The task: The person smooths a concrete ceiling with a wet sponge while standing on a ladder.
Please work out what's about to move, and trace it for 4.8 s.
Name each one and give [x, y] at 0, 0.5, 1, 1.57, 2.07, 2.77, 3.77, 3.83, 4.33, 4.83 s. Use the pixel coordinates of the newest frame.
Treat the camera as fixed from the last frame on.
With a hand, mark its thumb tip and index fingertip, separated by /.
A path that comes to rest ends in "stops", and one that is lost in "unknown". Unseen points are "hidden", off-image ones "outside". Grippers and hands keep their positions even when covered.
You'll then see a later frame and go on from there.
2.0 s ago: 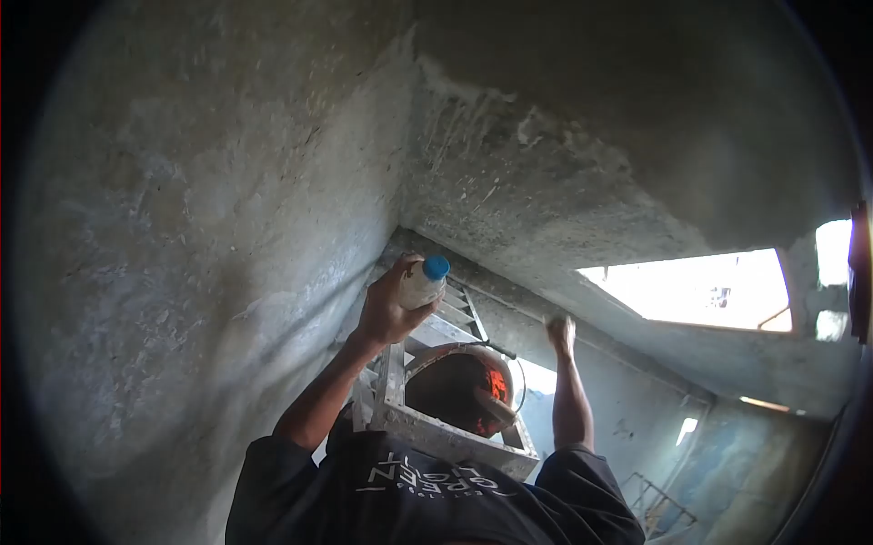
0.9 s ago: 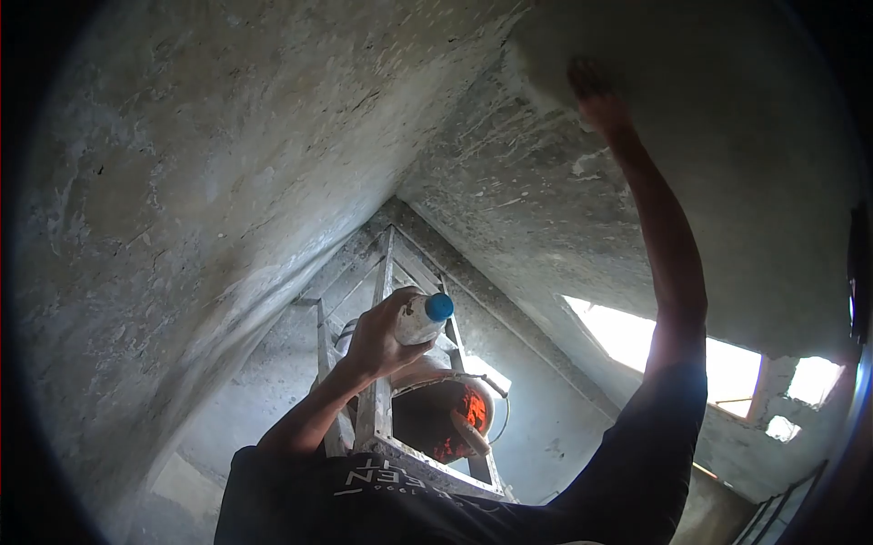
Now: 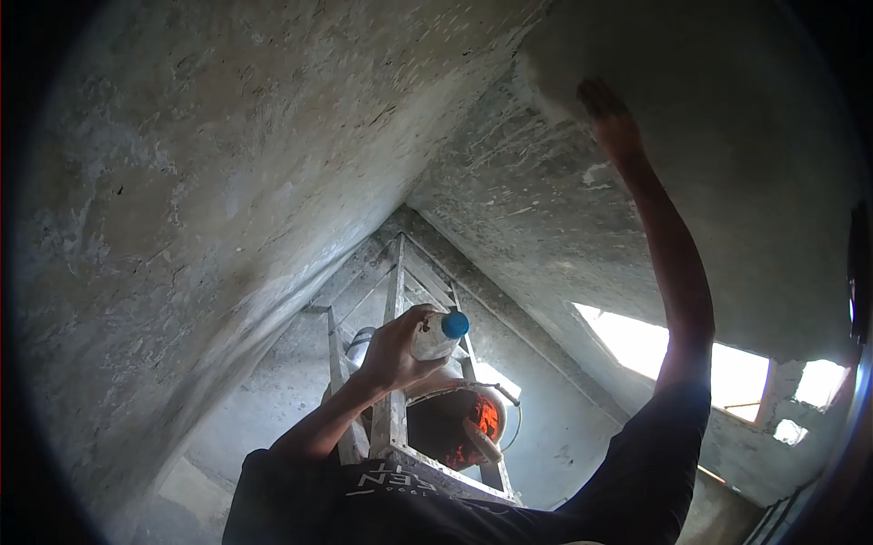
small cement-stained sponge: [589, 93] [564, 137] [581, 151] [551, 147] [564, 240] [582, 101] [574, 152] [570, 146] [553, 153] [564, 298]
right hand: [592, 117]/[583, 96] [559, 143]/[556, 127] [579, 144]/[585, 132] [560, 152]/[548, 143] [556, 242]/[563, 237] [583, 120]/[574, 99] [580, 165]/[565, 155] [578, 159]/[563, 145] [558, 163]/[547, 152] [565, 282]/[561, 274]

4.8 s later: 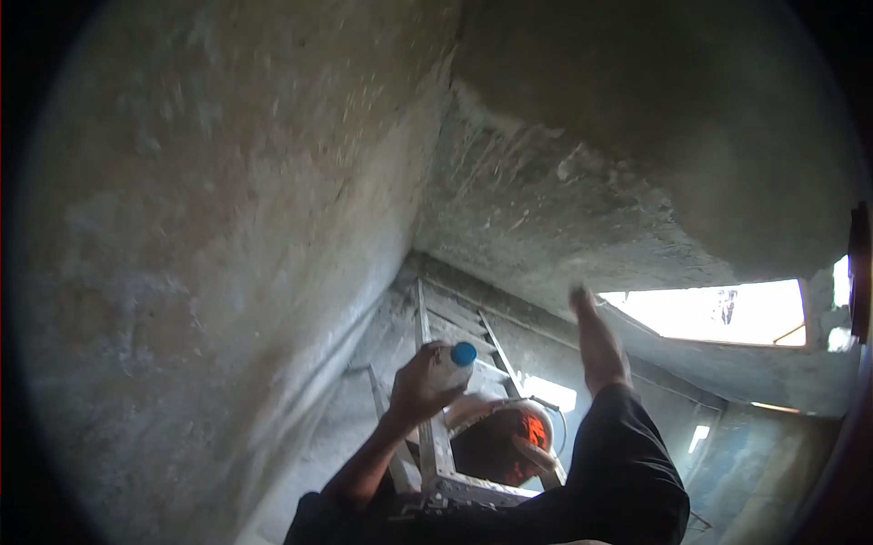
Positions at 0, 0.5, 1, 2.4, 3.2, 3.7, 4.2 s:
clear plastic bottle with blue cap: [449, 369] [476, 364] [466, 361] [638, 217] [542, 288] [550, 299] hidden
small cement-stained sponge: [578, 294] [582, 274] [562, 129] [569, 315] [678, 182] [639, 194] [663, 200]
left hand: [468, 382]/[447, 349] [496, 372]/[476, 341] [486, 370]/[466, 337] [662, 179]/[644, 179] [566, 293]/[548, 266] [569, 307]/[553, 281] unknown
right hand: [574, 279]/[569, 273] [586, 268]/[583, 263] [565, 151]/[554, 127] [569, 308]/[564, 303] [668, 183]/[684, 175] [642, 201]/[646, 192] [656, 200]/[670, 195]

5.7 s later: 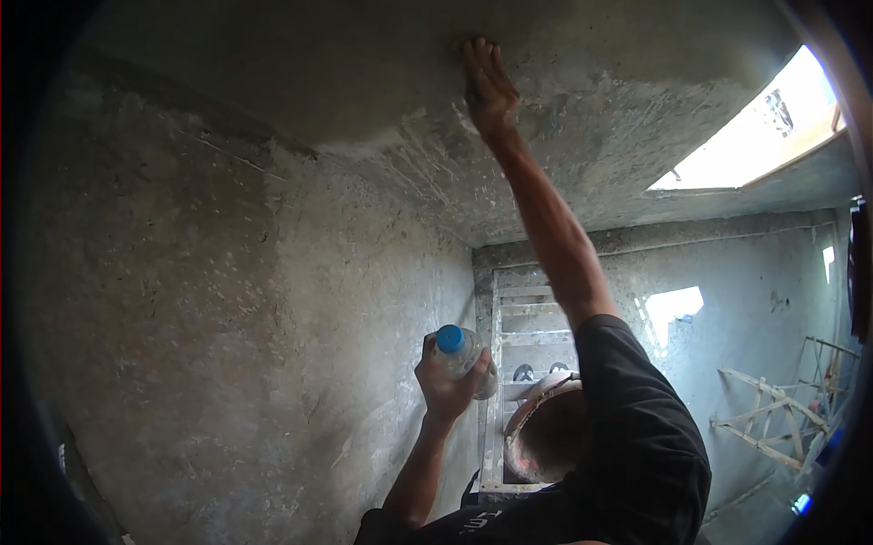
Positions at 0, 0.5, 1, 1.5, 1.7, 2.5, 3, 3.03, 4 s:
clear plastic bottle with blue cap: [462, 357] [472, 366] [476, 361] [483, 362] [486, 361] [493, 364] [498, 363] stops
small cement-stained sponge: [475, 52] [523, 51] [539, 45] [523, 62] [528, 90] [525, 65] [566, 45] [564, 52] [594, 37]
left hand: [481, 353]/[458, 340] [493, 361]/[469, 349] [501, 358]/[476, 342] [505, 360]/[479, 344] [511, 359]/[484, 345] [517, 365]/[491, 348] [523, 363]/[497, 345] stops
right hand: [484, 70]/[475, 44] [524, 69]/[512, 45] [543, 58]/[532, 38] [532, 80]/[518, 58] [538, 103]/[523, 80] [532, 86]/[517, 61] [570, 61]/[561, 40] [565, 65]/[557, 44] [587, 63]/[586, 38]

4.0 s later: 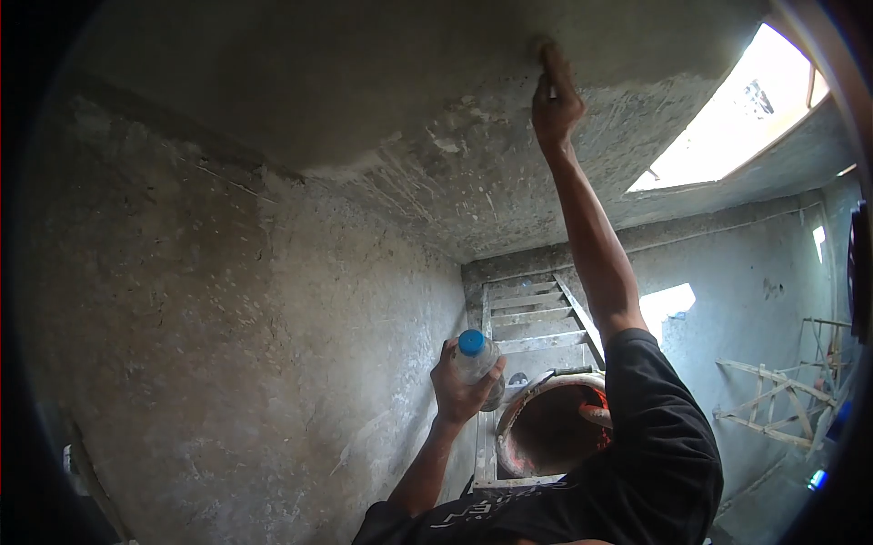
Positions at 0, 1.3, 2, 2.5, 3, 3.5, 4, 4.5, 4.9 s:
clear plastic bottle with blue cap: [479, 364] [522, 370] [573, 398] [487, 443] [432, 450] [400, 442] [392, 448] stops
small cement-stained sponge: [546, 52] [597, 309] [729, 318] [683, 433] [680, 401] [544, 422] hidden hidden hidden
left hand: [503, 362]/[478, 348] [564, 351]/[562, 339] [610, 382]/[595, 352] [512, 426]/[476, 415] [449, 440]/[409, 424] [418, 436]/[380, 426] [419, 444]/[373, 431] [422, 444]/[378, 434] [427, 446]/[383, 435]
right hand: [541, 76]/[538, 53] [596, 308]/[590, 296] [740, 332]/[722, 306] [681, 423]/[682, 422] [689, 397]/[688, 393] [540, 428]/[538, 426] [568, 414]/[573, 416] [553, 412]/[548, 413] [550, 428]/[550, 419]

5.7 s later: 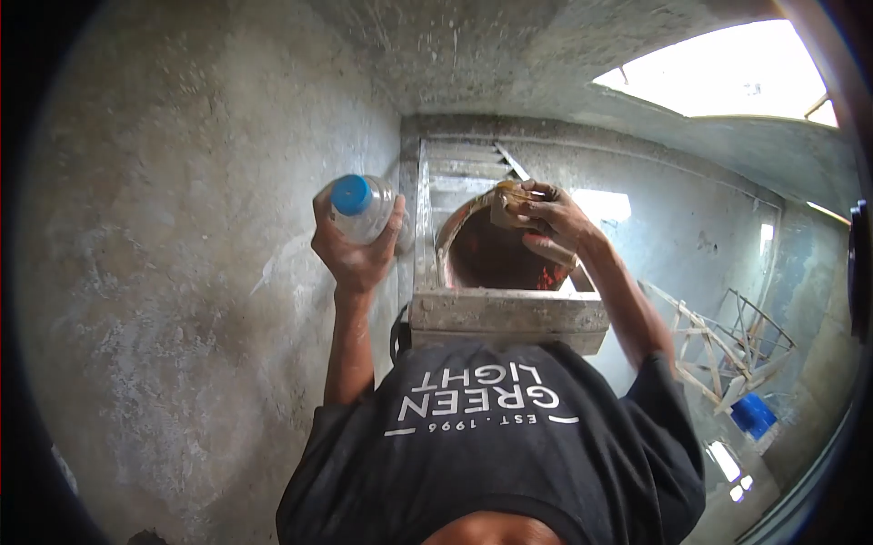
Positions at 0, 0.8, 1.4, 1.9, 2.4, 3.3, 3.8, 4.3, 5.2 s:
clear plastic bottle with blue cap: [368, 213] [366, 168] [354, 177] [350, 175] [355, 173] [357, 177] [371, 168] [361, 169] [362, 177]
small cement-stained sponge: [510, 206] outside outside outside outside [527, 46] outside outside [579, 106]
left hand: [399, 201]/[354, 189] [387, 159]/[346, 145] [372, 165]/[336, 158] [370, 165]/[337, 156] [376, 163]/[341, 153] [379, 169]/[346, 163] [390, 158]/[358, 151] [383, 159]/[351, 151] [386, 167]/[352, 160]
right hand: [519, 207]/[513, 193] outside outside outside outside [530, 55]/[532, 51] outside outside [570, 98]/[572, 95]

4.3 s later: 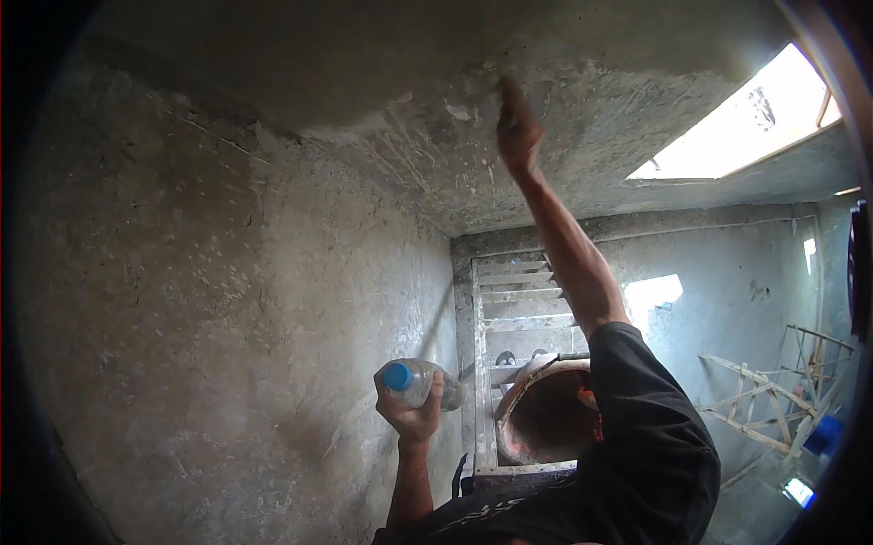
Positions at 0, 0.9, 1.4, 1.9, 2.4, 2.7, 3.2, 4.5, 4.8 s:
clear plastic bottle with blue cap: [419, 386] [421, 395] [417, 423] [398, 452] [393, 448] [395, 446] [400, 446] [435, 409] [441, 386]
small cement-stained sponge: [509, 91] [621, 234] [610, 338] [548, 392] hidden hidden hidden [592, 247] [599, 73]
left hand: [439, 377]/[407, 367] [443, 386]/[410, 377] [435, 417]/[397, 406] [417, 445]/[380, 434] [412, 439]/[376, 429] [416, 437]/[378, 428] [421, 439]/[382, 427] [456, 400]/[420, 391] [461, 377]/[426, 366]
right hand: [511, 100]/[508, 80] [612, 229]/[613, 223] [616, 345]/[608, 331] [548, 398]/[549, 392] [550, 405]/[551, 402] [547, 408]/[548, 407] [544, 411]/[543, 403] [599, 244]/[589, 238] [607, 70]/[602, 63]

